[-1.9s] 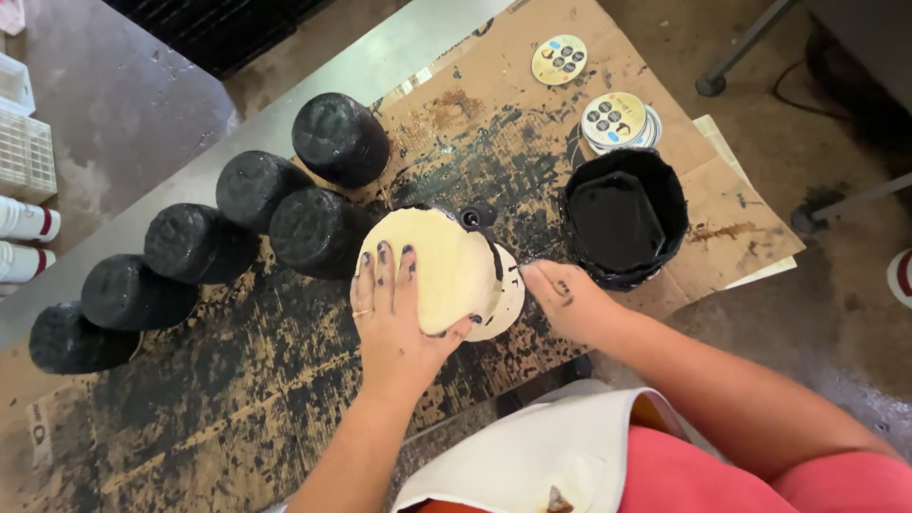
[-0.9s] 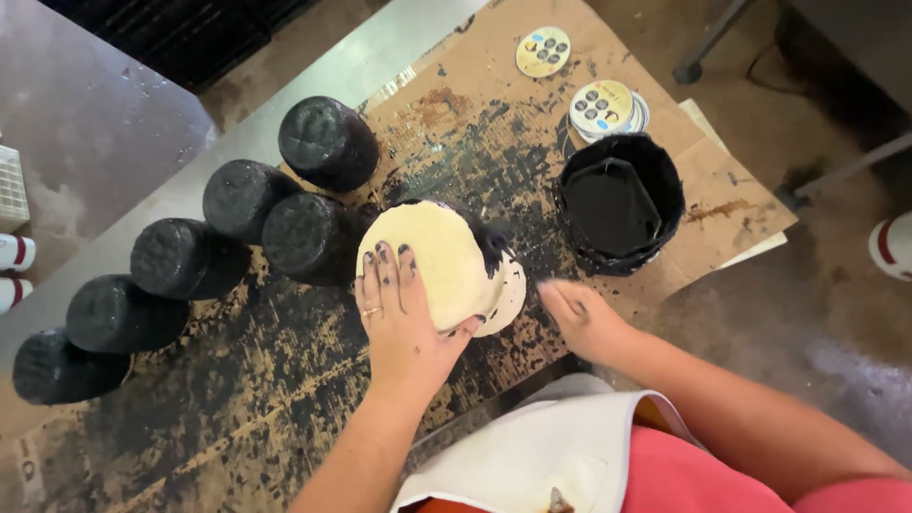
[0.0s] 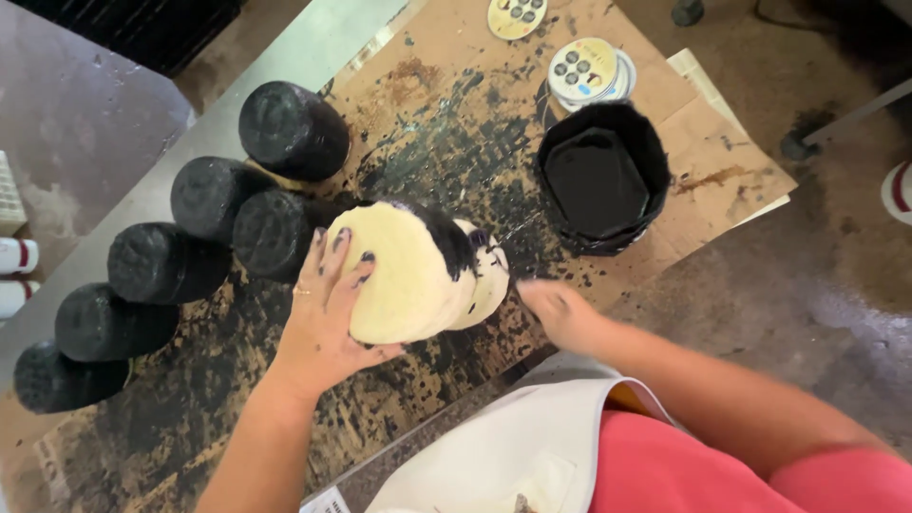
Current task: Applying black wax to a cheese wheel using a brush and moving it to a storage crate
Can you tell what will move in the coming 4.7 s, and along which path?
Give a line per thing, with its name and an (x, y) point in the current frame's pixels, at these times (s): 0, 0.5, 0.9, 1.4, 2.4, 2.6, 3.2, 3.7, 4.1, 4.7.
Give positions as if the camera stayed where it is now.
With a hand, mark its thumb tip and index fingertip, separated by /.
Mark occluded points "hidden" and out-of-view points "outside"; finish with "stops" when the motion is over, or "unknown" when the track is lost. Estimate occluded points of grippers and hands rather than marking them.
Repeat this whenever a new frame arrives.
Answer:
small paint roller with black wax: (479, 239) (594, 168) (593, 183) (581, 168) (394, 211) (446, 258) (447, 216) (454, 207) (460, 211) (417, 197)
pale cheese wheel partly coated in black wax: (402, 271) (393, 267) (384, 269) (389, 271) (389, 272) (381, 275) (393, 268) (398, 266) (401, 263) (392, 261)
left hand: (410, 344)/(372, 256) (414, 333)/(367, 264) (410, 343)/(364, 263) (423, 332)/(365, 265) (448, 308)/(361, 262) (444, 308)/(362, 265) (437, 322)/(365, 263) (429, 337)/(379, 252) (436, 330)/(380, 253) (448, 316)/(374, 253)
right hand: (538, 305)/(528, 311) (650, 183)/(668, 179) (627, 179)/(645, 187) (598, 189)/(612, 188) (489, 250)/(492, 240) (531, 299)/(536, 285) (514, 260)/(505, 247) (513, 252)/(506, 251) (522, 278)/(512, 284) (489, 244)/(511, 270)

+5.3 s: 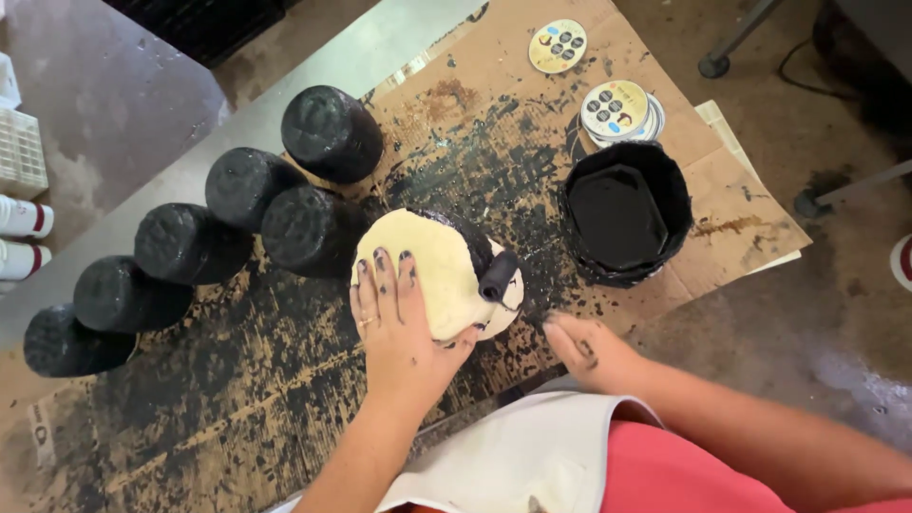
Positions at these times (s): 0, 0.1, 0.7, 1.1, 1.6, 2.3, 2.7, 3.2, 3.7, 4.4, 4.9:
small paint roller with black wax: (497, 276) (496, 263) (487, 217) (495, 224) (474, 240) (497, 273) (504, 290) (491, 312) (489, 282) (504, 273) (624, 210)
pale cheese wheel partly coated in black wax: (423, 274) (423, 271) (430, 273) (431, 278) (417, 282) (403, 288) (406, 289) (406, 285) (404, 286) (422, 284) (433, 268)
left hand: (476, 328)/(409, 256) (473, 328)/(409, 255) (464, 330)/(414, 257) (461, 340)/(417, 263) (423, 354)/(406, 259) (438, 341)/(396, 263) (435, 346)/(396, 268) (438, 343)/(394, 266) (406, 355)/(395, 267) (421, 348)/(405, 257) (440, 328)/(414, 239)
right hand: (547, 317)/(565, 349) (542, 311)/(557, 342) (538, 306)/(526, 308) (533, 319)/(524, 312) (511, 320)/(513, 337) (526, 338)/(523, 353) (521, 363)/(522, 368) (512, 351)/(507, 371) (499, 363)/(510, 355) (529, 333)/(520, 357) (668, 256)/(676, 242)

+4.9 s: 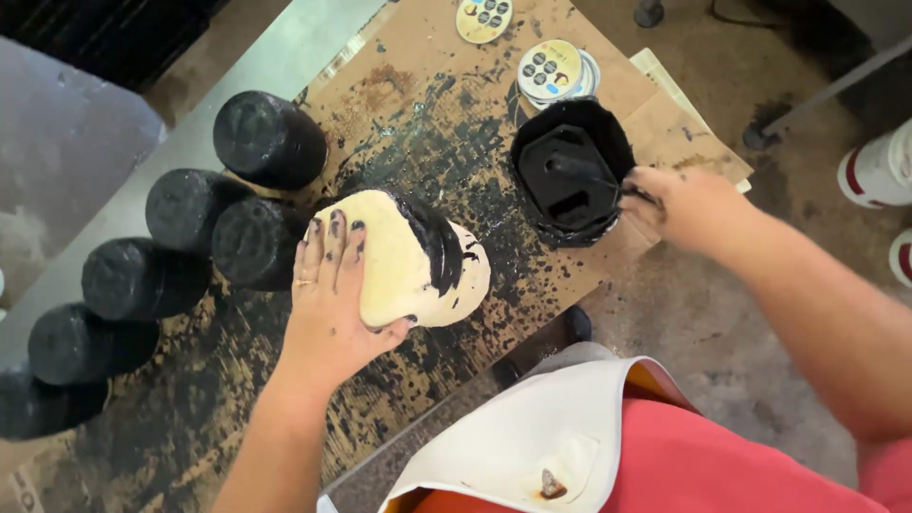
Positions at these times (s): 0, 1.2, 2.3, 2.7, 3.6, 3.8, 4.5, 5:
small paint roller with black wax: (573, 168) (569, 131) (469, 239) (451, 205) (485, 202) (480, 216) (470, 281) (421, 324)
pale cheese wheel partly coated in black wax: (386, 258) (379, 255) (382, 255) (382, 258) (374, 269) (373, 268) (369, 277) (364, 277)
left hand: (405, 317)/(361, 231) (427, 304)/(349, 232) (430, 302)/(348, 233) (427, 306)/(347, 235) (370, 306)/(368, 272) (367, 308)/(367, 270) (357, 317)/(368, 270) (357, 315)/(369, 267)
right hand: (622, 207)/(629, 192) (618, 178)/(610, 180) (522, 269)/(508, 264) (499, 246)/(483, 238) (534, 253)/(534, 240) (527, 265)/(529, 251) (505, 333)/(520, 331) (471, 379)/(483, 374)

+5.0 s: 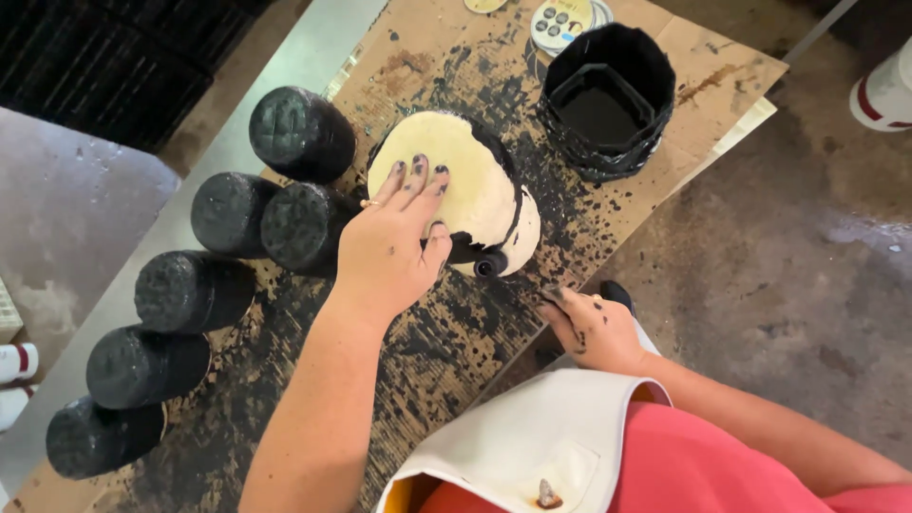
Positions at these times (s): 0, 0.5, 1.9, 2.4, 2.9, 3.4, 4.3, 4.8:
small paint roller with black wax: (487, 265) (520, 176) (455, 275) (444, 254) (442, 208) (475, 230) (482, 215) (514, 231)
left hand: (440, 228)/(447, 177) (433, 234)/(444, 188) (396, 192)/(420, 198) (376, 176)/(392, 160) (369, 170)/(395, 157) (375, 179)/(396, 161) stops
right hand: (549, 311)/(560, 305) (594, 225)/(593, 203) (530, 233)/(518, 223) (523, 209)/(503, 199) (518, 163)/(507, 167) (543, 168)/(526, 171) (556, 164)/(539, 165) (570, 186)/(564, 179)

